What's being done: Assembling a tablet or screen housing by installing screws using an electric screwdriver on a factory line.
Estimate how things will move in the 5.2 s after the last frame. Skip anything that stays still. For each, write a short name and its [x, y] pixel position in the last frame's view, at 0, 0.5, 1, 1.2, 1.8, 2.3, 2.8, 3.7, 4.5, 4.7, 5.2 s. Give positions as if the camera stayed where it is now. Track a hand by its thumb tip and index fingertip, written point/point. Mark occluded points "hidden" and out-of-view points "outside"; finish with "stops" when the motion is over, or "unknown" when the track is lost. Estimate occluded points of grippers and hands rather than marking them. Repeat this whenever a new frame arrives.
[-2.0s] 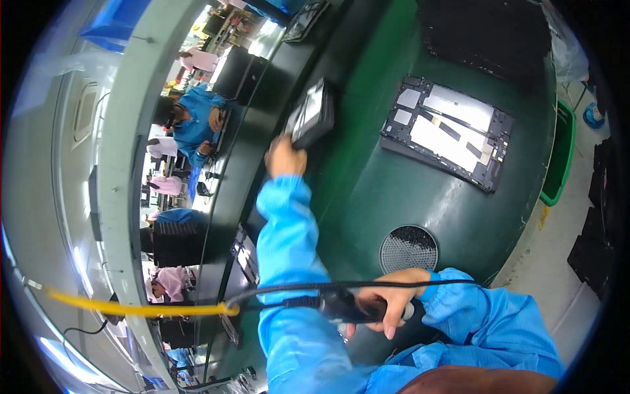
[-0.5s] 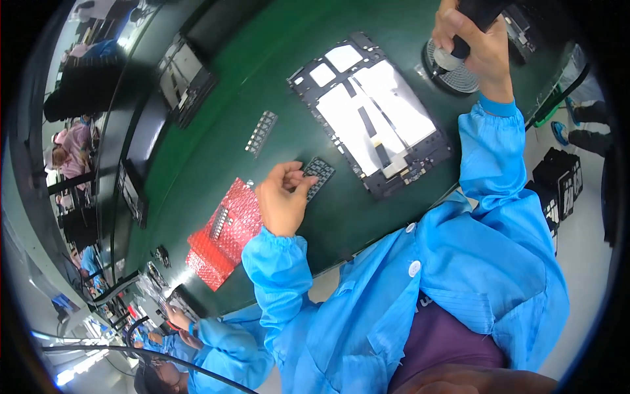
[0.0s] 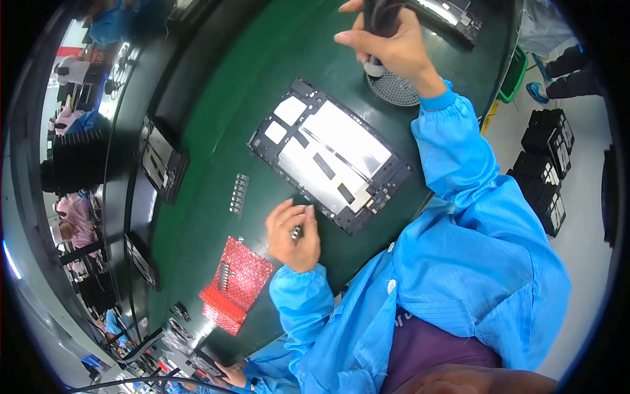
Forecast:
black electric screwdriver: [380, 25] [391, 24] [381, 28] [378, 27] [381, 43] [337, 100] [336, 100] [346, 100] [359, 73] [349, 81] [330, 95]
tiny circuit board: hidden hidden hidden hidden [331, 169] [336, 165] [340, 168] [336, 171] [293, 190] [294, 189] [289, 187]
left hand: [311, 207]/[304, 215] [372, 200]/[365, 205] [353, 197]/[348, 192] [336, 200]/[330, 194] [320, 180]/[322, 168] [333, 176]/[332, 167] [338, 174]/[332, 165] [337, 178]/[328, 172] [297, 194]/[289, 190] [294, 196]/[286, 190] [285, 191]/[279, 184]
right hand: [360, 51]/[364, 12] [350, 41]/[355, 19] [346, 43]/[354, 28] [345, 43]/[353, 29] [346, 77]/[356, 40] [323, 158]/[313, 115] [307, 151]/[300, 95] [310, 154]/[301, 100] [337, 112]/[334, 52] [344, 127]/[346, 61] [331, 144]/[326, 72]

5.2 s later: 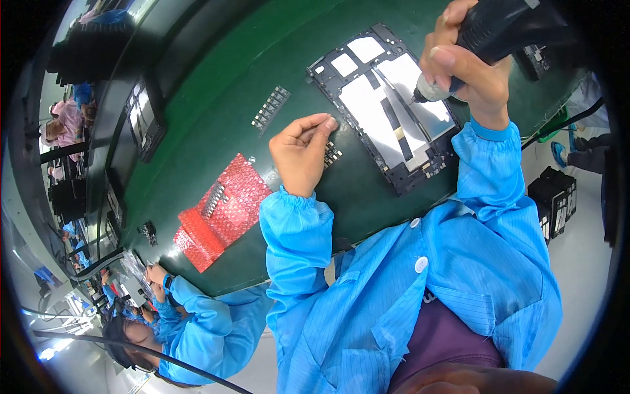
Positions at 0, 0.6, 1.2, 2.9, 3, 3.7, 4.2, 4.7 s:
black electric screwdriver: [487, 37] [393, 38] [350, 53] [502, 22] [493, 19] [482, 12] [444, 24] [383, 32]
tiny circuit board: [335, 119] [348, 108] hidden hidden hidden hidden hidden hidden
left hand: [329, 121]/[325, 113] [347, 109]/[342, 106] [342, 107]/[332, 99] [325, 90]/[311, 64] [324, 91]/[311, 65] [326, 91]/[308, 64] [346, 87]/[329, 61] [348, 88]/[333, 63]
right hand: [472, 75]/[484, 20] [338, 78]/[349, 26] [310, 95]/[313, 57] [470, 12]/[482, 6] [462, 9]/[471, 2] [447, 7]/[458, 3] [382, 47]/[392, 14] [329, 73]/[334, 38]

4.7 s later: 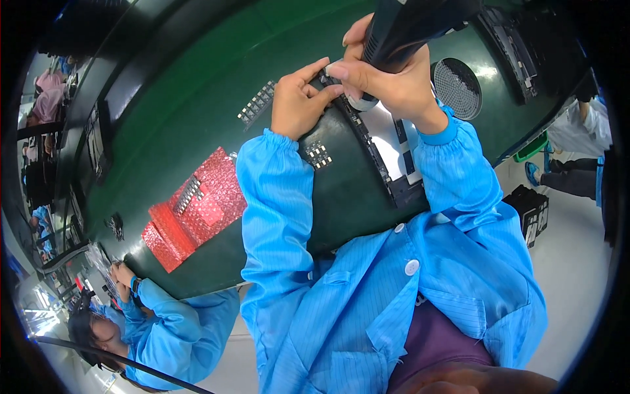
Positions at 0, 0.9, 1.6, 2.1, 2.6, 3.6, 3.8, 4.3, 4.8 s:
black electric screwdriver: [396, 39] [391, 50] [516, 52] [432, 69] [413, 98] [515, 69] [511, 66] [515, 69] [507, 61]
black tablet housing with silver panels: [386, 130] [386, 130] [386, 108] outside [230, 1] stops
black tablet housing with silver panels: hidden hidden hidden outside outside [386, 57] [371, 101] [377, 107] [377, 107]
strip of small circuit boards: [317, 155] [317, 155] [317, 155] [317, 155] [317, 155] [317, 155] [317, 155] [312, 157] [299, 162]
left hand: [340, 91]/[326, 65] [331, 93]/[329, 61] [405, 206]/[416, 183] [285, 28]/[281, 15] outside [350, 139]/[375, 97] [370, 186]/[384, 156] [311, 158]/[299, 147] [298, 159]/[291, 153]
right hand: [334, 72]/[346, 38] [321, 99]/[323, 64] [529, 53]/[483, 6] [452, 72]/[397, 84] [433, 113]/[411, 126] [541, 82]/[467, 64] [543, 81]/[468, 53] [549, 94]/[470, 43] [474, 52]/[488, 43]

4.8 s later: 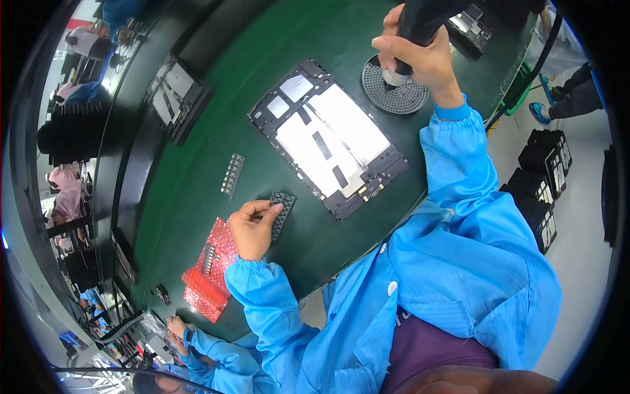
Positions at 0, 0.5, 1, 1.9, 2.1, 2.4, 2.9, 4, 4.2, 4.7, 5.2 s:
black electric screwdriver: [418, 28] [426, 30] [419, 28] [432, 28] [437, 24] [412, 32] [275, 94] [259, 110] [245, 124] [272, 91] [437, 29]
tiny circuit board: hidden hidden hidden [286, 190] [299, 175] [288, 146] [294, 139] hidden hidden hidden hidden
left hand: [281, 208]/[274, 204] [330, 204]/[332, 204] [367, 190]/[366, 183] [281, 190]/[277, 185] [286, 173]/[284, 169] [287, 145]/[283, 145] [293, 143]/[288, 144] [290, 143]/[285, 141] [291, 143]/[286, 140] [290, 144]/[282, 140] [291, 158]/[286, 162]
right hand: [377, 43]/[391, 23] [387, 44]/[395, 23] [383, 41]/[389, 23] [395, 38]/[408, 17] [417, 36]/[420, 9] [374, 60]/[373, 27] [250, 143]/[243, 110] [234, 145]/[234, 115] [241, 166]/[231, 138] [241, 151]/[238, 121] [401, 45]/[415, 19]

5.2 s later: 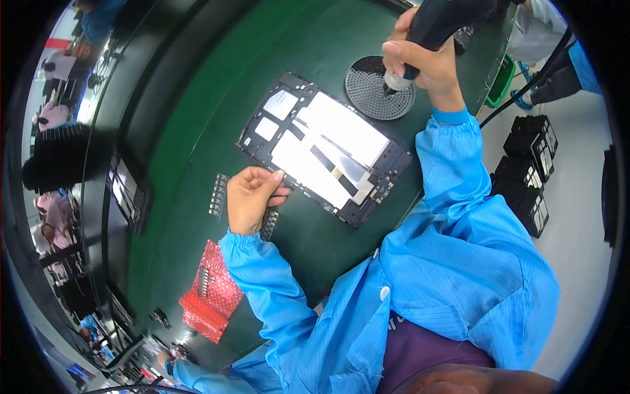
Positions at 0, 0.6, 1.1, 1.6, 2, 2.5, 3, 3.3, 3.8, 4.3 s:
black electric screwdriver: [428, 32] [413, 34] [412, 33] [320, 66] [251, 107] [233, 127] [257, 116] [337, 42] [361, 60] [347, 125]
black tablet housing with silver panels: [325, 150] [325, 150] [325, 150] [325, 150] [325, 150] [325, 150] [325, 150] [325, 150] [185, 83] [157, 123]
left hand: [279, 172]/[274, 177] [275, 174]/[270, 178] [276, 174]/[270, 179] [272, 154]/[274, 157] [274, 152]/[278, 154] [277, 150]/[281, 152] [276, 152]/[281, 155] [375, 209]/[366, 189] [214, 117]/[205, 107] outside
right hand: [391, 49]/[405, 21] [377, 47]/[387, 29] [373, 49]/[382, 29] [272, 103]/[281, 47] [224, 149]/[225, 122] [226, 176]/[219, 149] [231, 165]/[222, 143] [284, 63]/[303, 18] [317, 120]/[315, 82] [327, 171]/[310, 137]

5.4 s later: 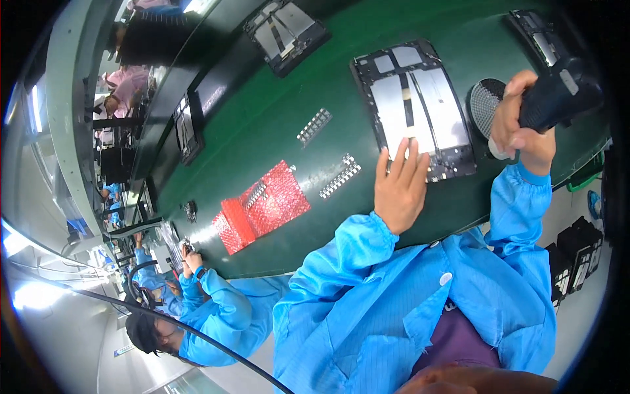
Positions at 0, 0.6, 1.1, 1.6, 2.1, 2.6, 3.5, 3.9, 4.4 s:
black electric screwdriver: [551, 98] [544, 84] [546, 82] [540, 76] [553, 81] [516, 74] [384, 64] [381, 68] [505, 56]
black tablet housing with silver panels: [413, 110] [420, 128] stops
strip of small circuit boards: [340, 176] [345, 175] [348, 175] [345, 173] [345, 173] [345, 173] [345, 173] [345, 173] [351, 168]
left hand: [418, 181]/[421, 152] [343, 168]/[334, 161] [357, 165]/[353, 164] [435, 189]/[434, 186] [394, 165]/[391, 159] [380, 119]/[377, 117] [382, 116]/[380, 115] [374, 115]/[375, 115] [355, 166]/[343, 154]
right hand: [515, 138]/[502, 78] [513, 80]/[528, 61] [513, 74]/[525, 59] [506, 69]/[518, 57] [514, 70]/[526, 57] [460, 78]/[480, 47] [344, 95]/[349, 71] [338, 111]/[348, 93] [452, 68]/[470, 34]

